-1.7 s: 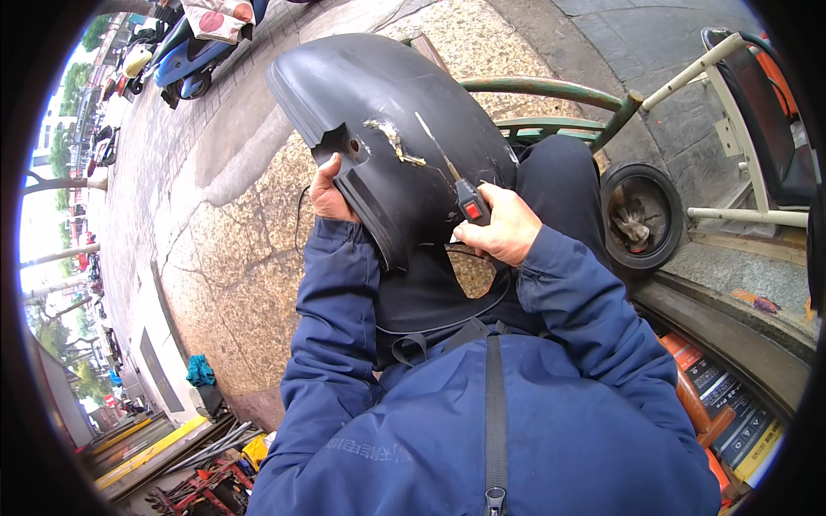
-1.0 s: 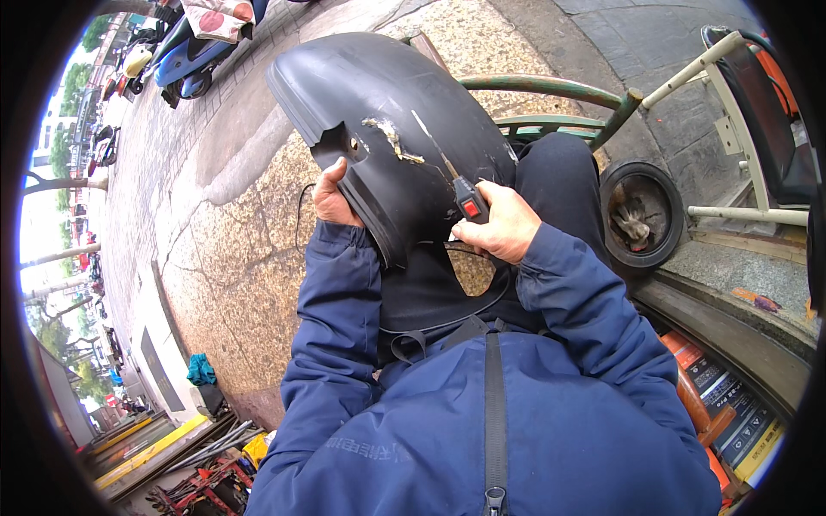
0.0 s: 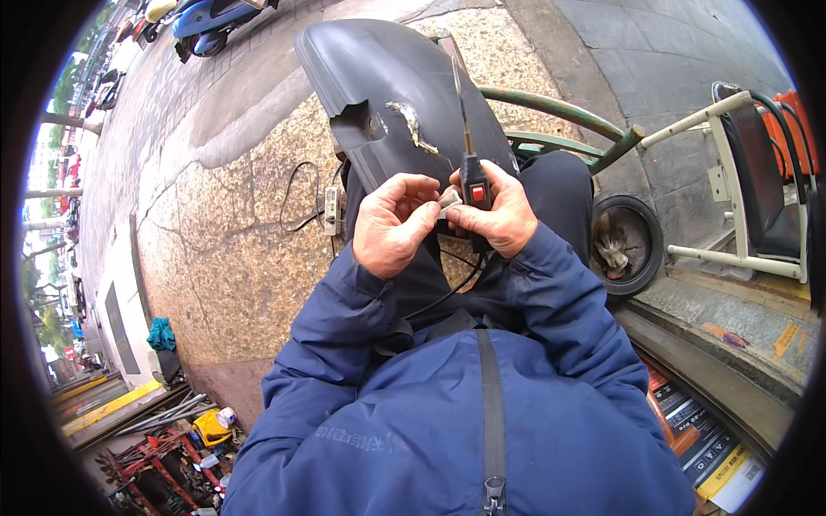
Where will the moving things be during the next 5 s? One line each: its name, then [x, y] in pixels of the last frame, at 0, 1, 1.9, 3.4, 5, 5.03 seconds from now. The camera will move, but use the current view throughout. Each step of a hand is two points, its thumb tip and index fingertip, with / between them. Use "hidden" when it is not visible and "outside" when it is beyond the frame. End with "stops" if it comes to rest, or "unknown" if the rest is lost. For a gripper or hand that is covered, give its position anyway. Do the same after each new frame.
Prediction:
soldering iron with red switch: [474, 181] [476, 188] [470, 179] [475, 210] stops
small whitish plastic piece: [449, 200] [427, 203] [417, 188] [396, 171] [397, 188] [397, 190]
left hand: [434, 209]/[437, 180] [428, 209]/[426, 200] [413, 194]/[405, 181] [388, 183]/[387, 165] [387, 191]/[393, 174] [386, 191]/[392, 175]
right hand: [447, 210]/[451, 180] [448, 217]/[452, 193] [457, 192]/[456, 200] [460, 238]/[459, 210] stops

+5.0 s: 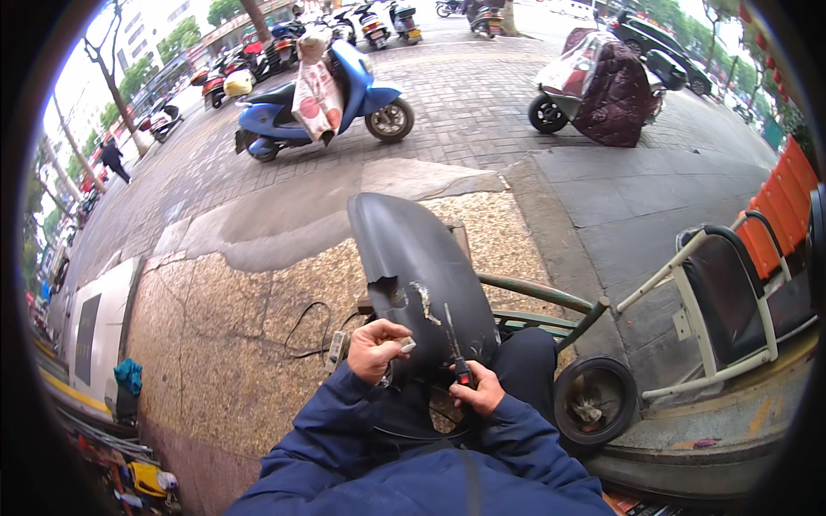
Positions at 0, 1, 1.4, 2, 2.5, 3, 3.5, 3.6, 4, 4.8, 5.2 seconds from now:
small whitish plastic piece: [407, 344] [403, 335] [401, 332] [401, 329] [401, 328] [402, 325] [402, 325] [403, 324] [407, 322] [412, 319] [411, 317]
left hand: [399, 344]/[406, 333] [402, 337]/[399, 327] [399, 337]/[397, 326] [399, 335]/[395, 327] [398, 333]/[397, 325] [400, 331]/[397, 326] [398, 329]/[397, 322] [399, 329]/[397, 321] [402, 327]/[399, 319] [404, 325]/[406, 314] [405, 323]/[405, 311]

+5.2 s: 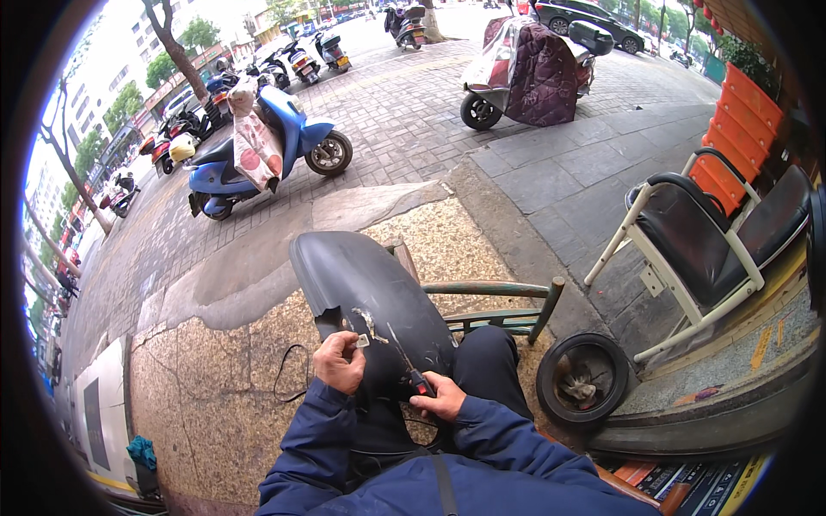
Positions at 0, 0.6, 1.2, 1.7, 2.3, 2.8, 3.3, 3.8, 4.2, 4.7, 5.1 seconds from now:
small whitish plastic piece: [361, 341] [360, 340] [357, 336] [355, 333] [358, 334] [362, 337] [368, 337] [370, 340] [375, 340] stops
left hand: [357, 347]/[355, 337] [355, 345]/[350, 339] [353, 345]/[349, 337] [355, 334]/[350, 333] [355, 337]/[351, 333] [356, 346]/[353, 335] [360, 346]/[357, 335] [366, 348]/[364, 338] [370, 347]/[367, 338] stops

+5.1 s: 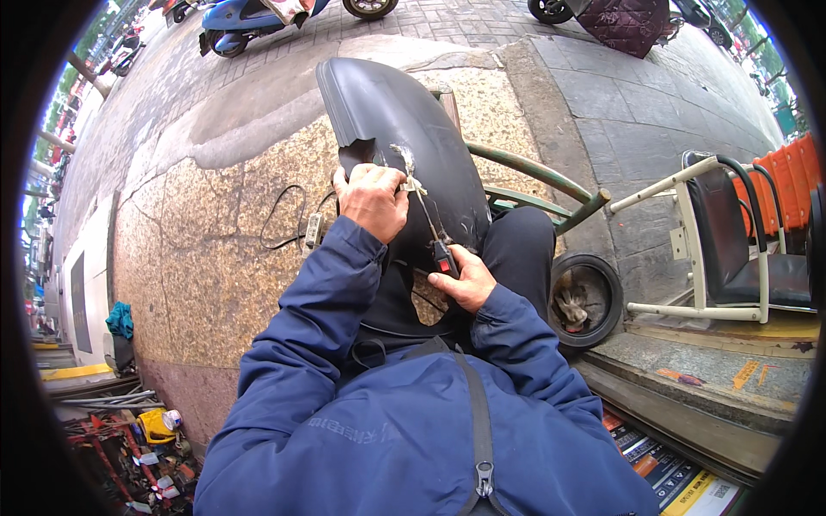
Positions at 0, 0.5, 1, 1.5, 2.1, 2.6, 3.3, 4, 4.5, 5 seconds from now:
soldering iron with red switch: [441, 255] [442, 258] [439, 259] [440, 259] [460, 249] [465, 244] [466, 244] [465, 243] [458, 250] [450, 257]
left hand: [404, 192]/[402, 183] [400, 191]/[399, 180] [400, 189]/[397, 181] [400, 191]/[397, 184] [414, 189]/[413, 178] [415, 186]/[416, 174] [416, 187]/[414, 176] [416, 189]/[412, 175] [442, 349]/[453, 317] outside
right hand: [427, 280]/[430, 258] [427, 277]/[431, 258] [429, 277]/[429, 256] [432, 277]/[431, 260] [453, 271]/[453, 254] [460, 269]/[459, 247] [462, 267]/[459, 246] [460, 264]/[459, 246] [459, 264]/[454, 248] [444, 275]/[447, 250]

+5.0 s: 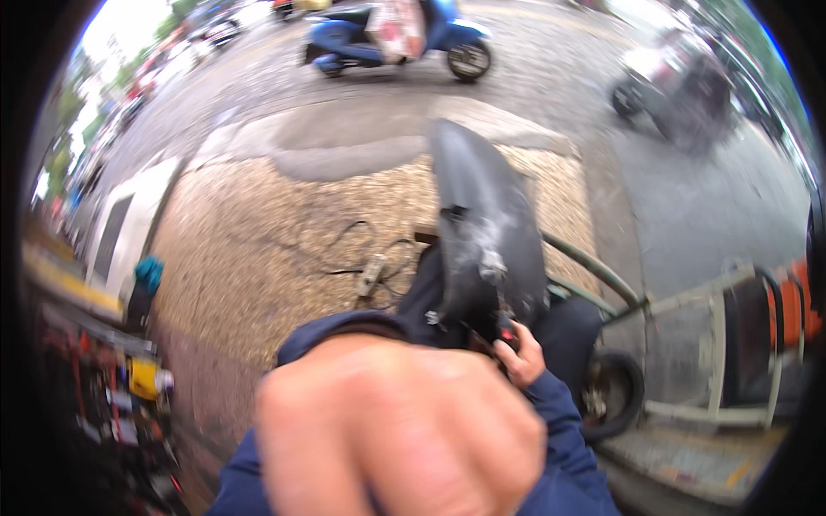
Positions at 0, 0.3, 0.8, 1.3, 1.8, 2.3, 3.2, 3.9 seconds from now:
left hand: outside outside outside outside outside [484, 257]/[491, 240] [478, 260]/[482, 253] [481, 259]/[482, 253]

